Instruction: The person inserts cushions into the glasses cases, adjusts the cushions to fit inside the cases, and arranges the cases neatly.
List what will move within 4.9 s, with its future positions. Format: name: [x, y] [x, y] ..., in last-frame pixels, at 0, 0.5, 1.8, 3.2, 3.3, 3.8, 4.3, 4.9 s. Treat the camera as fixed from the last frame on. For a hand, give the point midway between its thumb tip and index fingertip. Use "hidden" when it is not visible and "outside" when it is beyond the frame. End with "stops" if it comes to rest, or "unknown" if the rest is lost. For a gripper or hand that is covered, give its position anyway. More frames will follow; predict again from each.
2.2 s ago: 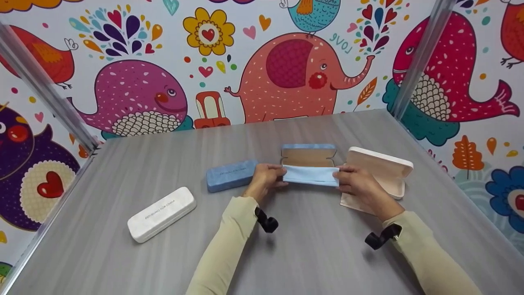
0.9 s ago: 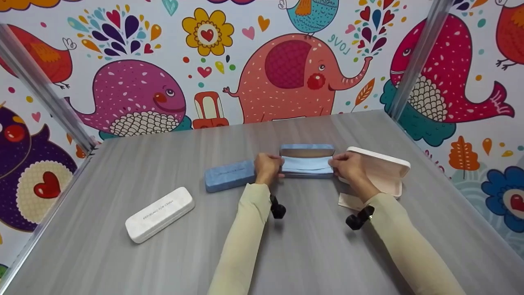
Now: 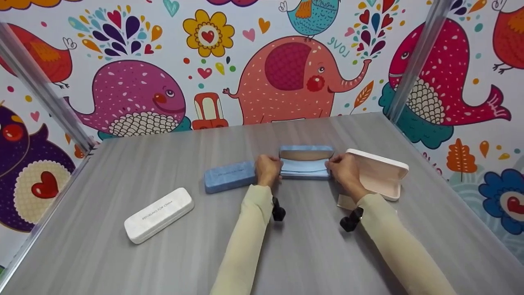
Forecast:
left hand: [280, 165] [279, 166] [277, 166] [285, 155] [285, 155] [285, 157] [285, 160] [283, 162]
right hand: [328, 167] [329, 169] [333, 167] [329, 153] [329, 154] [327, 157] [327, 159] [327, 164]

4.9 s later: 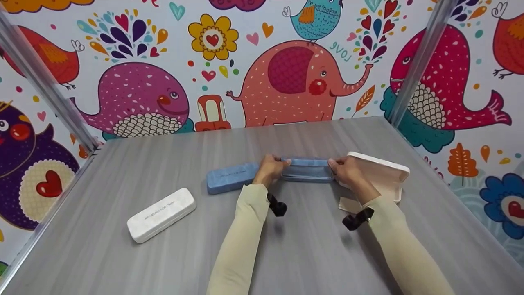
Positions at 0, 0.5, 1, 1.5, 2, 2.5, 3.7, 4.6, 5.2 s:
cream cloth: [353, 206] [353, 206] [353, 206] [353, 206] [353, 206] [353, 206] [353, 206] [353, 206] [370, 212]
left hand: [285, 164] [285, 167] [284, 170] [285, 172] [285, 172] [285, 170] [318, 179] [344, 199] [344, 202]
right hand: [329, 167] [330, 171] [329, 175] [330, 175] [329, 177] [330, 172] [363, 189] [387, 209] [390, 215]

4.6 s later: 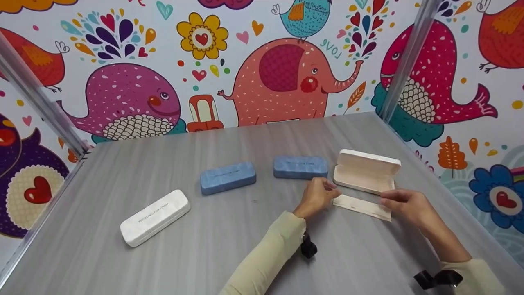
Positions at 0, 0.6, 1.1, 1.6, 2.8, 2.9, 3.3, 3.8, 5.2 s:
cream cloth: [362, 207] [361, 208] [362, 207] [361, 207] [362, 181] [362, 180] [363, 177] [363, 178] [365, 184]
left hand: [338, 195] [338, 199] [338, 202] [339, 204] [338, 177] [338, 175] [339, 171] [338, 171] [343, 156]
right hand: [380, 203] [383, 209] [383, 211] [384, 215] [385, 187] [385, 185] [385, 180] [386, 181] [412, 174]

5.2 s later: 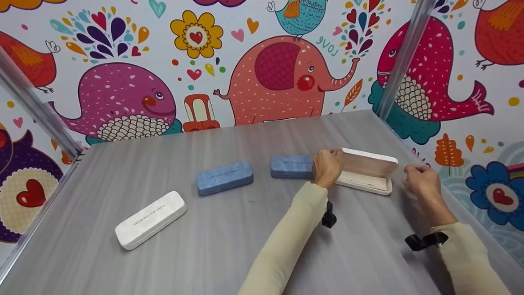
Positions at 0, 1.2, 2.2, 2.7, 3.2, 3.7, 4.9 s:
left hand: [340, 155] [341, 157] [343, 164] [342, 165] [341, 166] [340, 170] [338, 177]
right hand: [409, 172] [391, 169] [387, 175] [389, 177] [386, 180] [386, 182] [387, 187]

